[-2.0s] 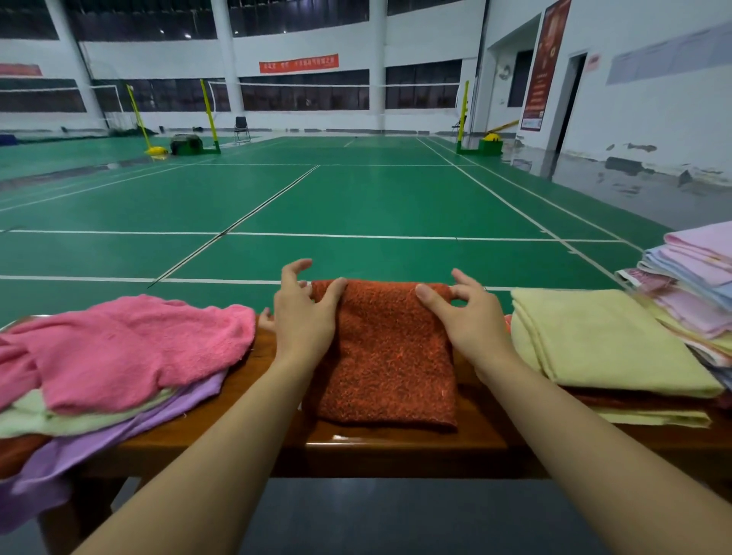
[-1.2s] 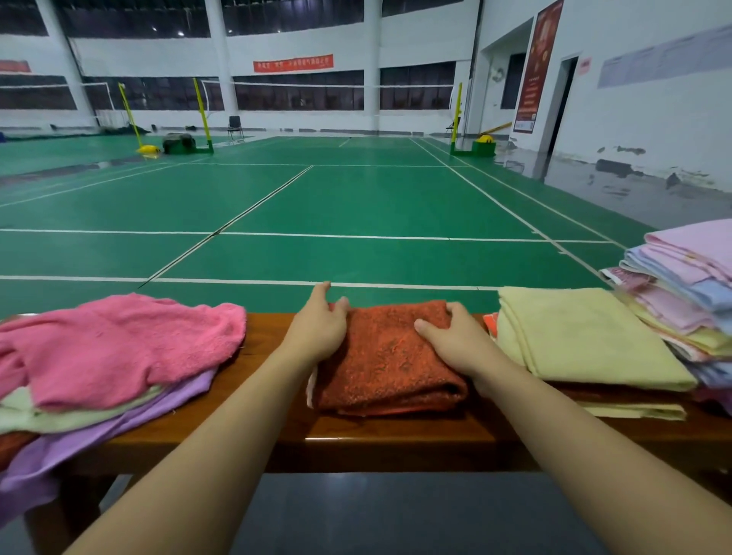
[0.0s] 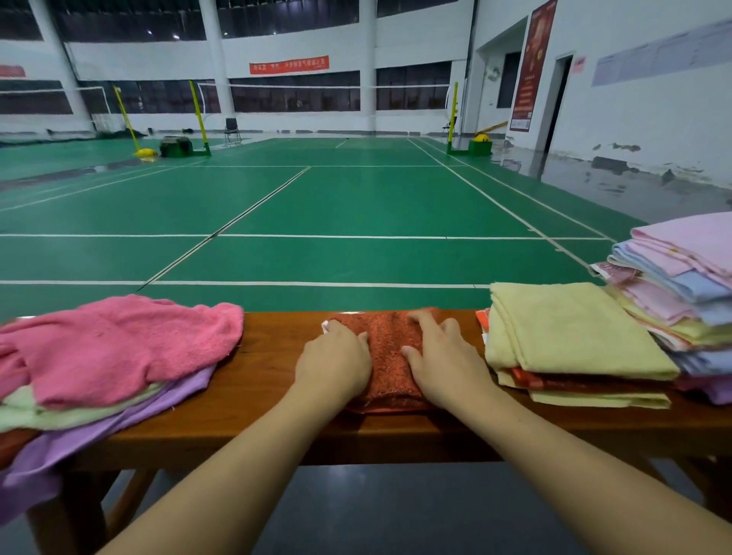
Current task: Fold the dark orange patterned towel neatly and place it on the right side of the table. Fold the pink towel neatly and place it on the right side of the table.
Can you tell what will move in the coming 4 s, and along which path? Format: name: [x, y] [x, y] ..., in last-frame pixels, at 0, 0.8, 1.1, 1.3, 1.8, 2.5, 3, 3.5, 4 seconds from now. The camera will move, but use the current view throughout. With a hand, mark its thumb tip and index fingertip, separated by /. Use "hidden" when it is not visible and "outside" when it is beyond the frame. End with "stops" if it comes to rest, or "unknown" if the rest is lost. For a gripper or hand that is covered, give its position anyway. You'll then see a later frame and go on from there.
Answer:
dark orange patterned towel: [389, 360] [584, 313] [578, 314] [576, 313] [547, 311] stops
bright pink towel: [117, 347] [117, 347] [117, 347] [117, 347] [117, 347] [114, 338] [117, 328] [308, 341] [349, 345]
left hand: [361, 330]/[328, 326] [546, 286]/[530, 239] [542, 299]/[519, 285] [540, 297]/[517, 283] [352, 289]/[343, 278] [106, 343]/[92, 341] [207, 307]/[214, 316] [366, 289]/[358, 315] [363, 278]/[363, 313]
right hand: [401, 344]/[410, 315] [572, 274]/[577, 266] [569, 299]/[574, 281] [566, 296]/[573, 279] [384, 273]/[390, 255] [175, 347]/[192, 348] [262, 267]/[273, 285] [411, 252]/[416, 267] [409, 274]/[420, 282]

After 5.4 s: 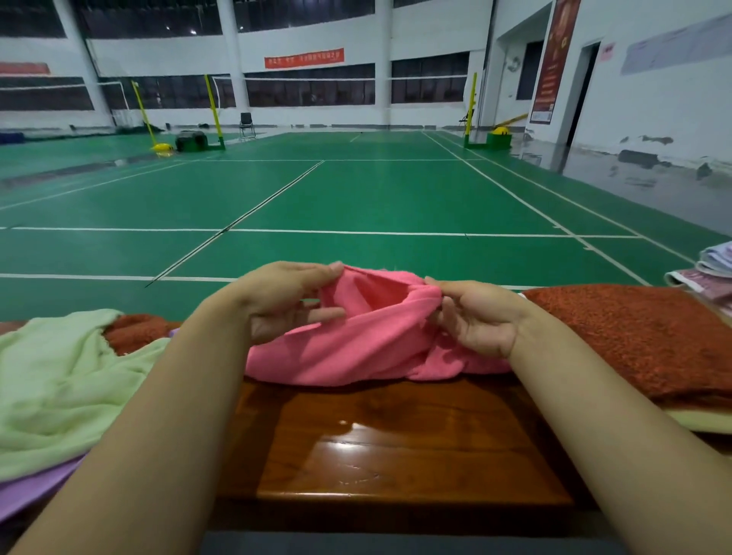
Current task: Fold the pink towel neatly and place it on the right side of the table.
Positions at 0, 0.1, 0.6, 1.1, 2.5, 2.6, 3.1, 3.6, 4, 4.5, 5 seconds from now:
bright pink towel: [366, 334] [373, 325] [362, 333] [372, 292] [384, 246] [384, 241] [433, 80] [423, 344] [401, 350] [411, 373] [388, 371]
left hand: [344, 271]/[351, 279] [335, 249]/[344, 257] [307, 244]/[313, 261] [293, 189]/[299, 207] [224, 182]/[189, 230] [217, 175]/[173, 229] outside [250, 132]/[146, 173] [314, 254]/[254, 261] [372, 306]/[348, 302] [408, 399]/[346, 422]
right hand: [422, 281]/[408, 291] [424, 272]/[407, 284] [421, 301]/[420, 325] [450, 239]/[452, 251] [601, 78]/[601, 145] [605, 75]/[606, 141] outside [600, 152]/outside [493, 270]/[564, 248] [466, 293]/[502, 255] [413, 308]/[435, 321]

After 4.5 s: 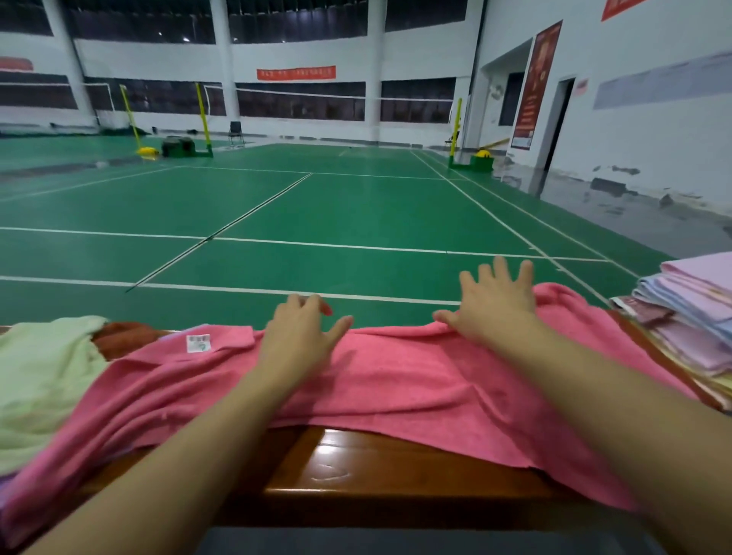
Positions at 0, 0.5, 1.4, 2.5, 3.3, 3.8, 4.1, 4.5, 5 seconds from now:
bright pink towel: [383, 383] [362, 381] [375, 357] [396, 217] [370, 217] [378, 229] [376, 243] [362, 249] [347, 381]
left hand: [349, 320]/[327, 316] [378, 406]/[321, 426] [331, 334]/[331, 339] [266, 78]/[253, 72] [248, 95]/[239, 88] [268, 109]/[259, 96] [288, 140]/[278, 121] [200, 167]/[213, 142] [188, 336]/[193, 354]
right hand: [436, 311]/[469, 277] [388, 323]/[409, 335] [391, 310]/[393, 313] [535, 100]/[541, 91] [497, 100]/[502, 86] [494, 145]/[505, 134] [500, 168]/[514, 158] [498, 185]/[525, 150] [501, 359]/[508, 309]

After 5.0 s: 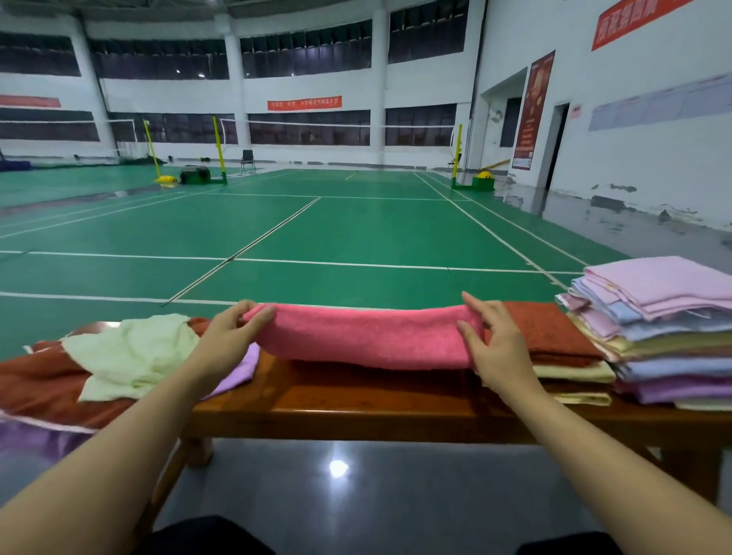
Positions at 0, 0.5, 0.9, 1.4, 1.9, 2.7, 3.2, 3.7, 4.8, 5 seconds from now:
bright pink towel: [366, 336] [363, 375] [360, 371] [361, 364] [363, 366] [390, 382] [381, 383] [380, 383] [387, 313] [389, 305]
left hand: [272, 311]/[273, 324] [284, 342]/[281, 355] [281, 322]/[277, 338] [299, 318]/[283, 333] [364, 344]/[336, 328] [367, 347]/[340, 341] [351, 343]/[321, 352] [356, 342]/[331, 346] [351, 279]/[351, 267] [354, 263]/[346, 250]
right hand: [460, 326]/[465, 295] [451, 379]/[452, 332] [447, 354]/[452, 314] [434, 340]/[436, 335] [367, 344]/[360, 328] [385, 340]/[420, 347] [384, 345]/[420, 347] [384, 351]/[414, 349] [411, 284]/[419, 271] [418, 277]/[429, 260]

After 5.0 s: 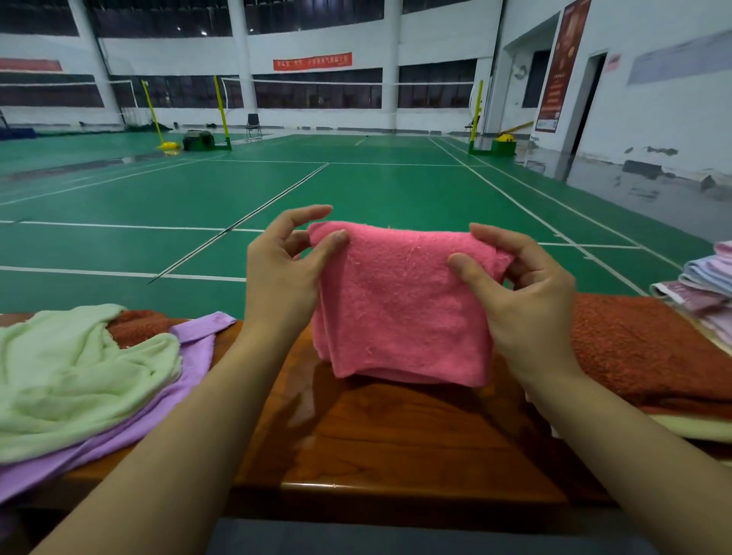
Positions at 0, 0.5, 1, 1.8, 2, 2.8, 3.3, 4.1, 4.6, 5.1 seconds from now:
bright pink towel: [403, 306] [404, 297] [401, 402] [400, 400] [399, 400] [656, 310] [671, 333] [616, 348] stops
light green towel: [74, 378] [74, 378] [74, 378] [74, 378] [74, 378] [74, 378] [74, 378] [74, 378] [30, 375] [42, 374]
left hand: [345, 235]/[332, 213] [336, 204]/[330, 174] [385, 329]/[374, 320] [359, 365]/[363, 339] [367, 340]/[325, 369] [526, 267]/[525, 265] [609, 309]/[578, 296] [399, 288]/[376, 277] [168, 361]/[148, 356] [135, 311]/[140, 319]
right hand: [455, 259]/[473, 230] [436, 269]/[478, 205] [427, 339]/[442, 330] [429, 351]/[450, 366] [432, 353]/[479, 376] [637, 252]/[637, 254] [612, 298]/[618, 294] [459, 278]/[471, 270] [204, 328]/[228, 317] [152, 308]/[177, 345]

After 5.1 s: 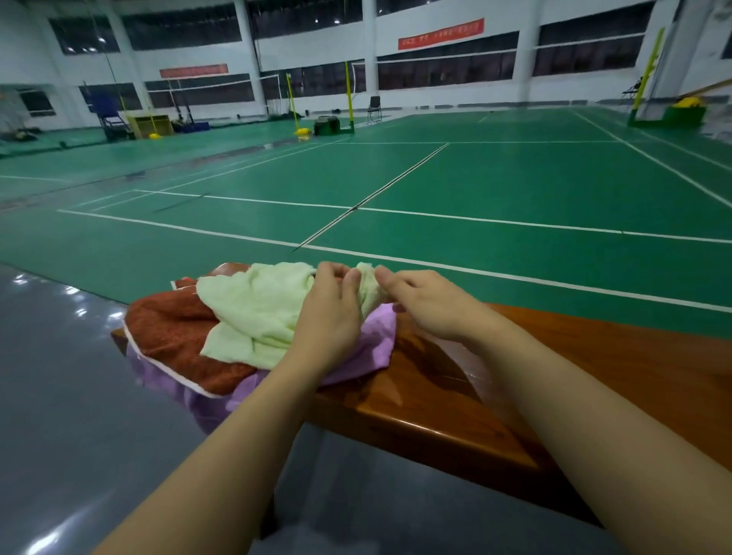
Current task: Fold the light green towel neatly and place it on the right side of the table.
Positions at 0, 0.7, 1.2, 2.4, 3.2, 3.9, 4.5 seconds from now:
light green towel: [272, 311] [466, 325] [567, 375] [625, 401] [651, 410] [628, 359] [605, 300]
left hand: [355, 269]/[354, 276] [542, 281]/[515, 311] [540, 311]/[527, 329] [563, 335]/[534, 334] [626, 327]/[573, 318] [500, 226]/[448, 246] [456, 131]/[457, 160]
right hand: [372, 267]/[379, 304] [610, 209]/[632, 258] [610, 334]/[631, 350] [651, 316]/[650, 289] [639, 328]/[705, 316] [701, 263]/outside outside

